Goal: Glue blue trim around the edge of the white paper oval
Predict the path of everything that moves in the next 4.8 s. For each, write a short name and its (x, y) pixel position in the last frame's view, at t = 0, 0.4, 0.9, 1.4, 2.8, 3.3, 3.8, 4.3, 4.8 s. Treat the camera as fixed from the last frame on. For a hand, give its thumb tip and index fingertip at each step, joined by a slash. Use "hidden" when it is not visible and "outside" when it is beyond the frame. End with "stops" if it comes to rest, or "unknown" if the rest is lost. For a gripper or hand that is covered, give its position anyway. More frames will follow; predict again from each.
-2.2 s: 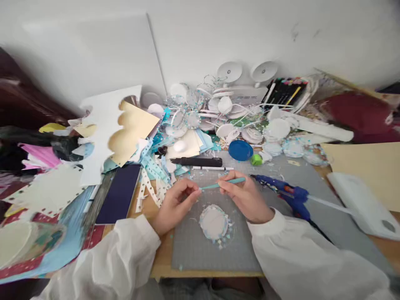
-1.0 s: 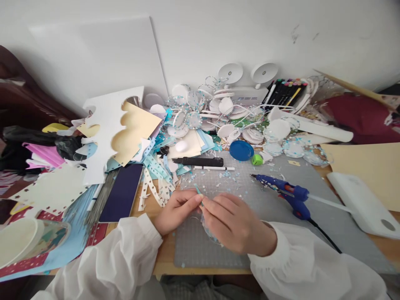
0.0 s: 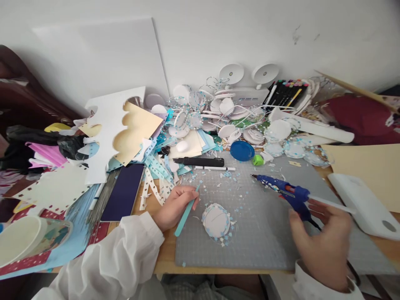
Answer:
teal tweezers: (186, 214) (186, 214) (188, 213) (191, 219) (192, 220) (192, 219) (196, 218) (199, 213) (207, 214)
blue hot glue gun: (287, 190) (287, 191) (287, 169) (248, 179) (248, 182) (275, 181) (286, 191) stops
left hand: (201, 193)/(193, 209) (200, 195)/(192, 212) (201, 197)/(191, 215) (206, 206)/(192, 221) (206, 206)/(192, 221) (206, 204)/(195, 221) (203, 198)/(204, 217) (201, 192)/(202, 210) (199, 188)/(192, 210)

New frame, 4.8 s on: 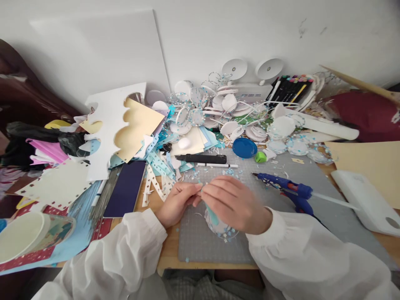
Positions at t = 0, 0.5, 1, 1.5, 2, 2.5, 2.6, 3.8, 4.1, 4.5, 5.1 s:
teal tweezers: (209, 210) (241, 174) (235, 179) (231, 181) (229, 182) (231, 181) (231, 181) (231, 184) (247, 174) (248, 169) (237, 186)
white paper oval with blue trim: (218, 220) (218, 220) (220, 218) (220, 218) (220, 218) (220, 218) (220, 218) (223, 219) (225, 222) (225, 227) (224, 226)
left hand: (201, 184)/(194, 206) (212, 214)/(202, 219) (217, 207)/(206, 217) (218, 206)/(205, 216) (217, 207)/(204, 216) (217, 206)/(204, 215) (217, 206)/(205, 216) (220, 217)/(206, 220) (219, 217)/(207, 223) (220, 219)/(207, 223) (208, 194)/(213, 201)
right hand: (208, 200)/(199, 202) (236, 177)/(234, 176) (234, 179)/(230, 183) (228, 185)/(226, 186) (228, 183)/(225, 185) (228, 182)/(227, 185) (229, 181)/(227, 184) (220, 184)/(220, 185) (234, 172)/(240, 174) (241, 167)/(249, 171) (227, 189)/(235, 187)

